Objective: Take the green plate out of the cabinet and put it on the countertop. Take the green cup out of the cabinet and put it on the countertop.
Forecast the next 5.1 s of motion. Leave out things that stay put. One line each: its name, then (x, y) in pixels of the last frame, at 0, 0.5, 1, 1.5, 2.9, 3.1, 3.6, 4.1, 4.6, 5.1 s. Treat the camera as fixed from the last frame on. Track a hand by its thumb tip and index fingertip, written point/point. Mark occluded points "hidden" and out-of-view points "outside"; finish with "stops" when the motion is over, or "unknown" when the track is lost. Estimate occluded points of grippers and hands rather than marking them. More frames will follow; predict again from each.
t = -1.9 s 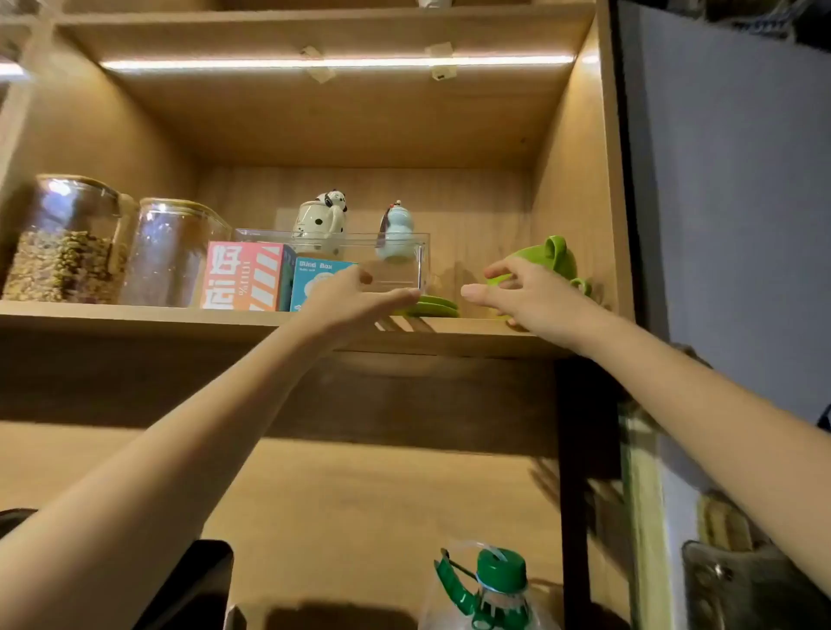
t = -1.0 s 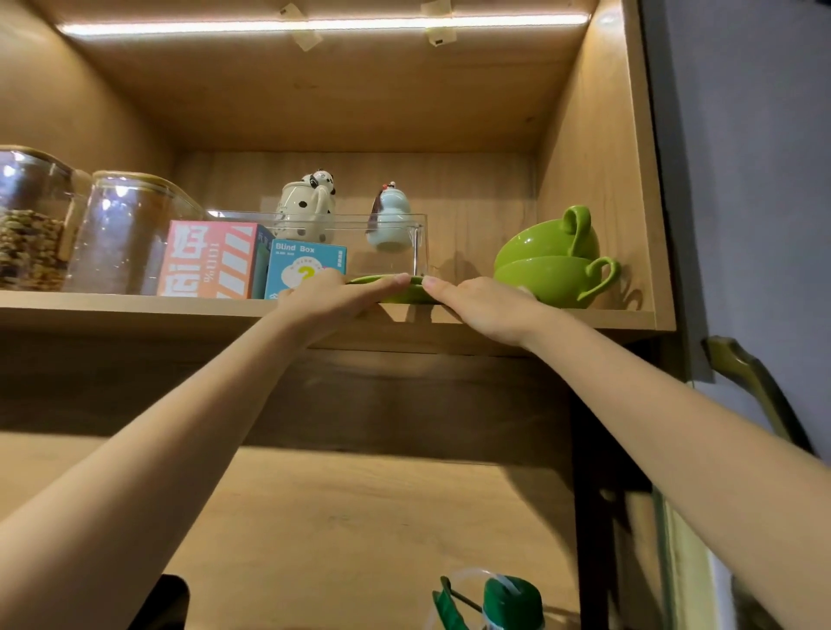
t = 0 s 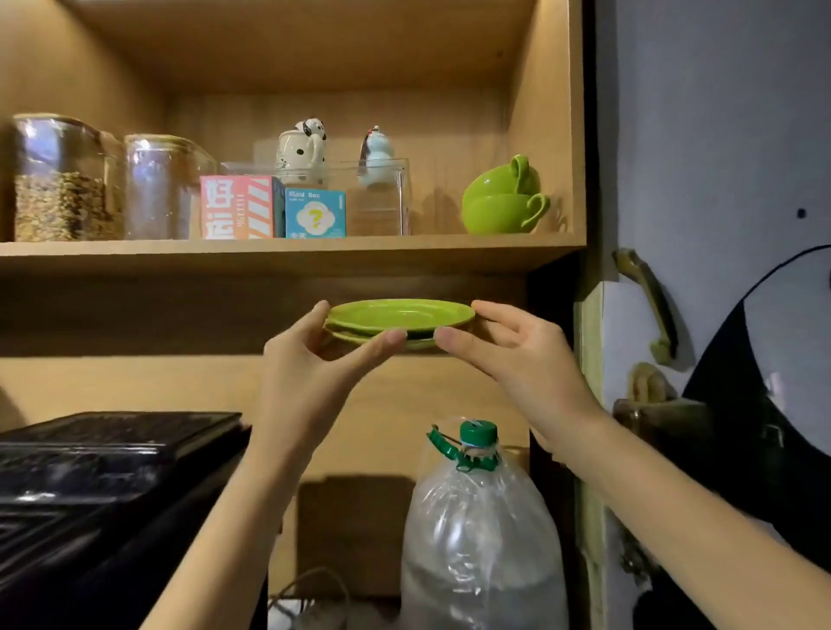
green saucer: (400, 316) outside outside outside outside stops
green saucer: (400, 338) outside outside outside outside stops
left hand: (411, 338)/(339, 287) outside outside outside outside outside (508, 598)/(494, 547) (532, 348)/(512, 313) (523, 236)/(488, 184) (513, 200)/(474, 221)
right hand: (437, 338)/(464, 293) outside outside outside outside outside (504, 607)/(490, 524) (543, 348)/(532, 279) (547, 225)/(553, 181) (535, 196)/(530, 206)

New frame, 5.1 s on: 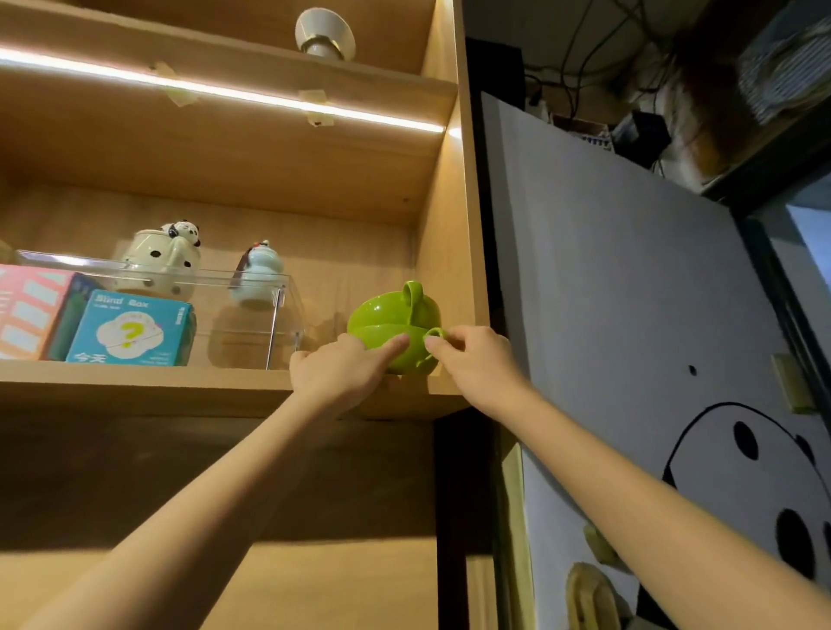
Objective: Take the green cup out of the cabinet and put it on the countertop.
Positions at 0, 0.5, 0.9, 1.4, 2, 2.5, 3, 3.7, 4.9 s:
green cup: (393, 313) (401, 306) (387, 280) (388, 372) outside hidden hidden hidden hidden
green cup: (393, 348) (401, 345) (386, 331) (382, 440) outside hidden hidden hidden hidden
left hand: (406, 331)/(360, 352) (407, 331)/(374, 365) (418, 327)/(395, 334) (417, 453)/(356, 408) outside unknown
right hand: (431, 328)/(428, 339) (443, 323)/(441, 345) (440, 298)/(430, 313) (456, 425)/(432, 434) outside unknown

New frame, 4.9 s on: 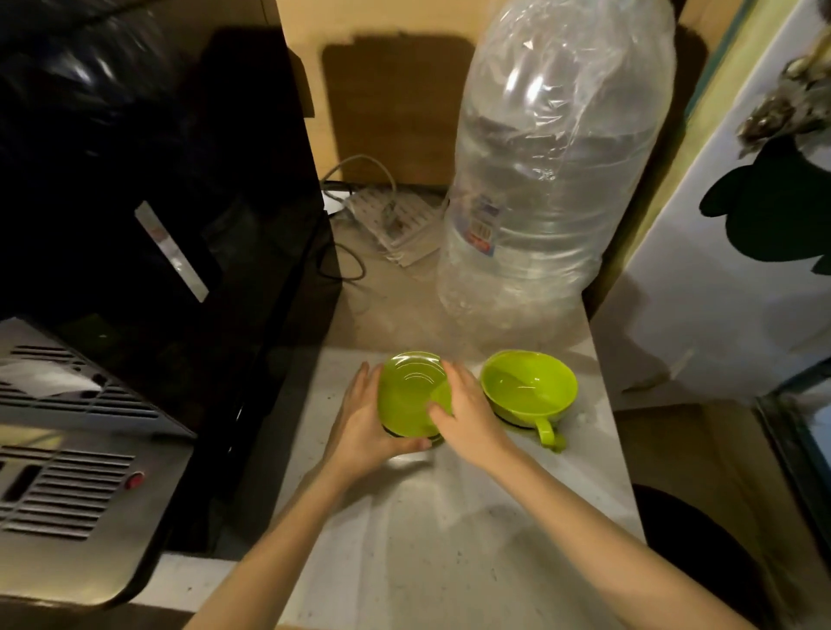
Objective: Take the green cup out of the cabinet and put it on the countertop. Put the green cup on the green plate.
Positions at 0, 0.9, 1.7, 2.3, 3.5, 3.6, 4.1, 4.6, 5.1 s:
green saucer: (417, 394) (417, 405) (410, 506) stops
green cup: (528, 384) (528, 384) (528, 384) (528, 384) (529, 384) (530, 384) (519, 363) (422, 367) (419, 376)
left hand: (441, 447)/(385, 361) (432, 462)/(382, 374) (418, 578)/(370, 472) (417, 569)/(374, 461) (520, 420)/(495, 398) (518, 417)/(494, 399) (510, 401)/(488, 379) (426, 409)/(383, 347) (429, 418)/(380, 360)
right hand: (426, 399)/(443, 356) (426, 421)/(442, 381) (443, 520)/(447, 472) (445, 516)/(452, 467) (542, 434)/(535, 428) (543, 430)/(534, 430) (530, 413)/(523, 413) (447, 415)/(437, 414) (448, 422)/(438, 420)

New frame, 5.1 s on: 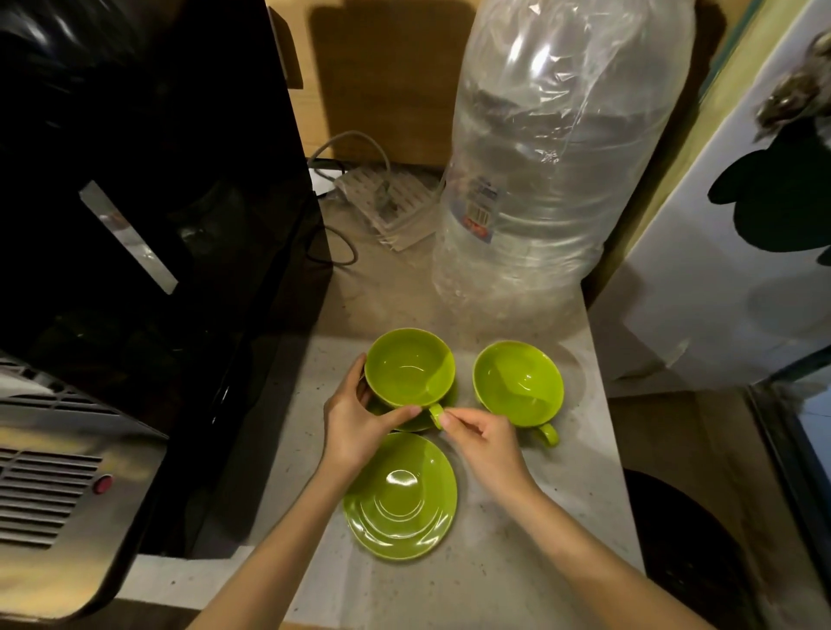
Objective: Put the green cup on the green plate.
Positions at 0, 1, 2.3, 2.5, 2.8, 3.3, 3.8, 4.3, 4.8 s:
green cup: (518, 384) (518, 384) (527, 380) (504, 392) (439, 442) (402, 502) (405, 490) (399, 483) (400, 482)
left hand: (420, 412)/(370, 351) (442, 373)/(419, 337) (547, 453)/(513, 347) (537, 470)/(486, 349) (479, 525)/(417, 396) (438, 573)/(374, 453) (440, 560)/(379, 446) (324, 486)/(332, 488) (356, 513)/(354, 516)
right hand: (439, 416)/(430, 414) (496, 405)/(481, 394) (550, 439)/(545, 443) (534, 455)/(528, 462) (482, 499)/(478, 518) (441, 551)/(438, 560) (447, 538)/(439, 532) (471, 478)/(463, 478) (449, 491)/(447, 487)

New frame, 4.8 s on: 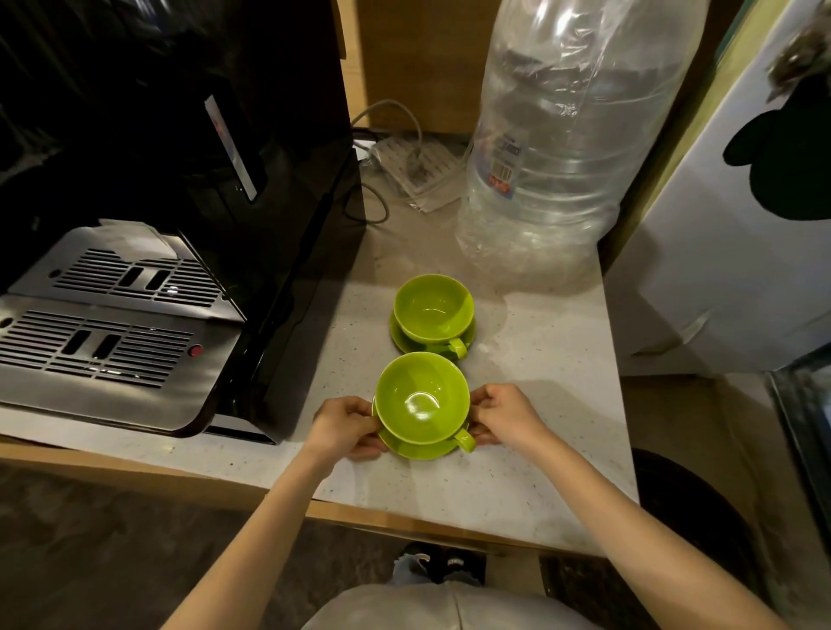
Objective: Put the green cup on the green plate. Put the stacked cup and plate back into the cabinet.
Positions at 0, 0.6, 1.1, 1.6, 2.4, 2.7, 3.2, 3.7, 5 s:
green saucer: (422, 421) (449, 370) (559, 119) outside hidden hidden hidden hidden hidden
green cup: (422, 399) (454, 338) (576, 43) hidden hidden hidden hidden hidden hidden
left hand: (383, 421)/(381, 423) (405, 363)/(409, 362) (491, 97)/(496, 103) outside unknown
right hand: (464, 410)/(463, 407) (510, 369)/(500, 359) (638, 105)/(632, 103) outside unknown

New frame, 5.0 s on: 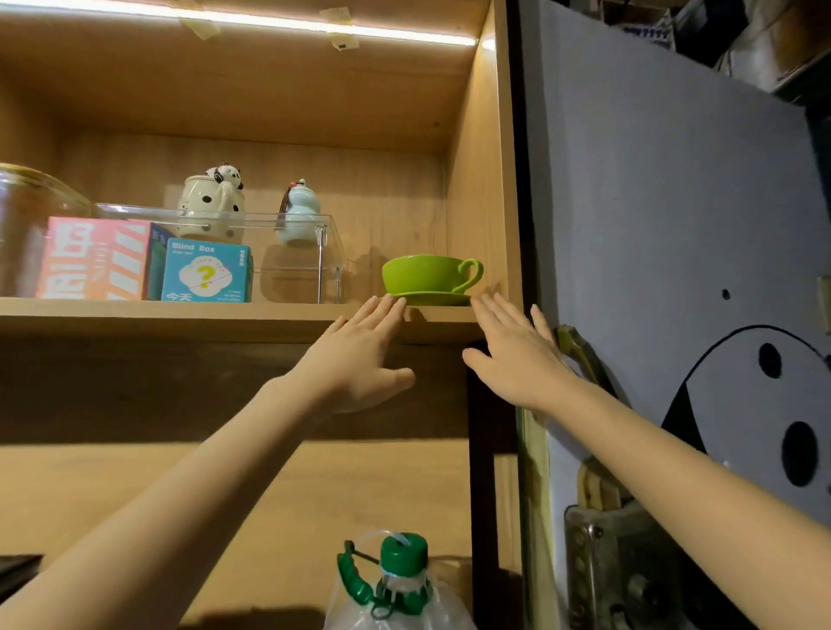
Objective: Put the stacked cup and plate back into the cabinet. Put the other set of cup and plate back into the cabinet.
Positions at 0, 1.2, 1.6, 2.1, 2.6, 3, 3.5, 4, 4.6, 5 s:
green saucer: hidden hidden hidden hidden hidden outside outside (228, 381) (303, 261) (291, 283)
green cup: hidden hidden hidden hidden outside outside outside (239, 322) (302, 225) (292, 253)
left hand: (419, 370)/(409, 291) outside unknown
right hand: (463, 342)/(471, 285) outside outside outside outside outside outside (336, 357)/(328, 352) (365, 257)/(356, 257) (350, 284)/(344, 279)

